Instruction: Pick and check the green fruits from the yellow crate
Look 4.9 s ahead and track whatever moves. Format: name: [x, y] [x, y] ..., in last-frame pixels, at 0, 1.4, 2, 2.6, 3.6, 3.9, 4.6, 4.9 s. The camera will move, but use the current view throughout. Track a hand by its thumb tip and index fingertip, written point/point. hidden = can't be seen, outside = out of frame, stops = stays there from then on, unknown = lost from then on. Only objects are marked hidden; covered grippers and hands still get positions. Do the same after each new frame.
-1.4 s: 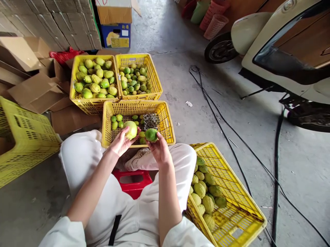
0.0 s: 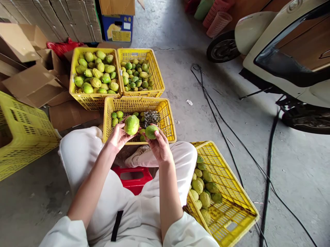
left hand: [127, 121]/[131, 117] [135, 124]/[126, 111] [130, 123]/[131, 118] [130, 123]/[130, 118] [130, 120]/[129, 114] [128, 119]/[129, 113] [129, 116]/[132, 115] [129, 117]/[129, 114]

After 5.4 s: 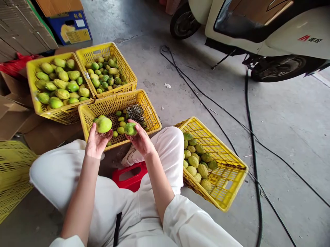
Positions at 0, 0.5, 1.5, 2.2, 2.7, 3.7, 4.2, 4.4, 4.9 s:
left hand: [95, 118]/[100, 121] [93, 122]/[98, 119] [93, 122]/[97, 120] [96, 122]/[99, 120] [96, 121]/[102, 119] [97, 120]/[99, 121] [97, 124]/[98, 118] [95, 124]/[99, 118] [106, 125]/[102, 121]

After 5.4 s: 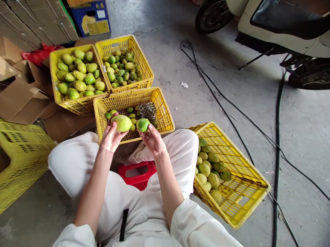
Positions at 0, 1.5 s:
left hand: [116, 118]/[115, 115] [107, 114]/[111, 113]

